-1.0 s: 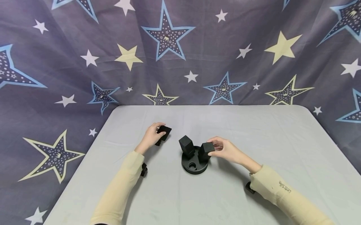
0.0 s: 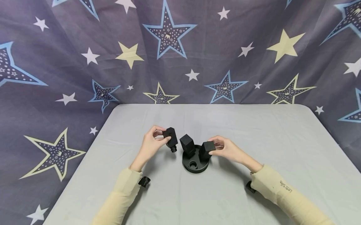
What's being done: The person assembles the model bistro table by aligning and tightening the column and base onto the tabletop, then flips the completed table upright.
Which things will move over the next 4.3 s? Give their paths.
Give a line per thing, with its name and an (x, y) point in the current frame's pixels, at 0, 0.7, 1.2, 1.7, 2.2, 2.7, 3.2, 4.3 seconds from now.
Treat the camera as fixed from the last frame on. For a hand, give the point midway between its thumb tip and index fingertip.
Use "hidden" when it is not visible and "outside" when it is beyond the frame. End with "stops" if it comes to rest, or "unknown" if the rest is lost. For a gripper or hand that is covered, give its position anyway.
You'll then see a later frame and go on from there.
black square screw-in leg: (171, 139) (186, 151) (192, 157) (192, 156) (192, 160) (191, 163) (191, 163) (192, 158)
left hand: (165, 135) (180, 148) (186, 154) (187, 155) (187, 161) (189, 166) (191, 165) (187, 159)

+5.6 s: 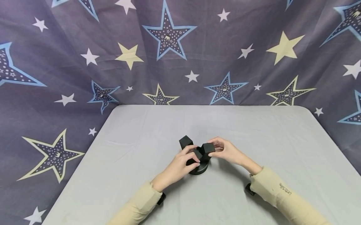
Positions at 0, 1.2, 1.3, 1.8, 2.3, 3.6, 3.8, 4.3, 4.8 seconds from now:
black square screw-in leg: (194, 159) (195, 164) (194, 164) (192, 163) (191, 165) (191, 164) (191, 164) (192, 158) (195, 150)
left hand: (195, 164) (193, 172) (192, 171) (188, 169) (192, 169) (187, 162) (185, 163) (187, 157) (190, 148)

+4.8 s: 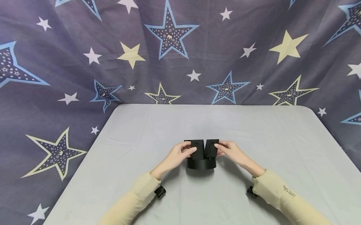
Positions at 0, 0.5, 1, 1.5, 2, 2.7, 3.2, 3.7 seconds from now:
black square screw-in leg: (197, 149) (199, 141) (199, 136) (203, 134) (201, 135) (202, 131) hidden hidden
round black tabletop with two attached legs: (201, 161) (203, 156) (202, 154) (204, 153) (203, 153) (204, 149) stops
left hand: (192, 147) (192, 140) (192, 137) (194, 141) (188, 150) (189, 145) stops
right hand: (211, 144) (213, 144) (213, 147) (214, 152) (213, 151) (213, 144) stops

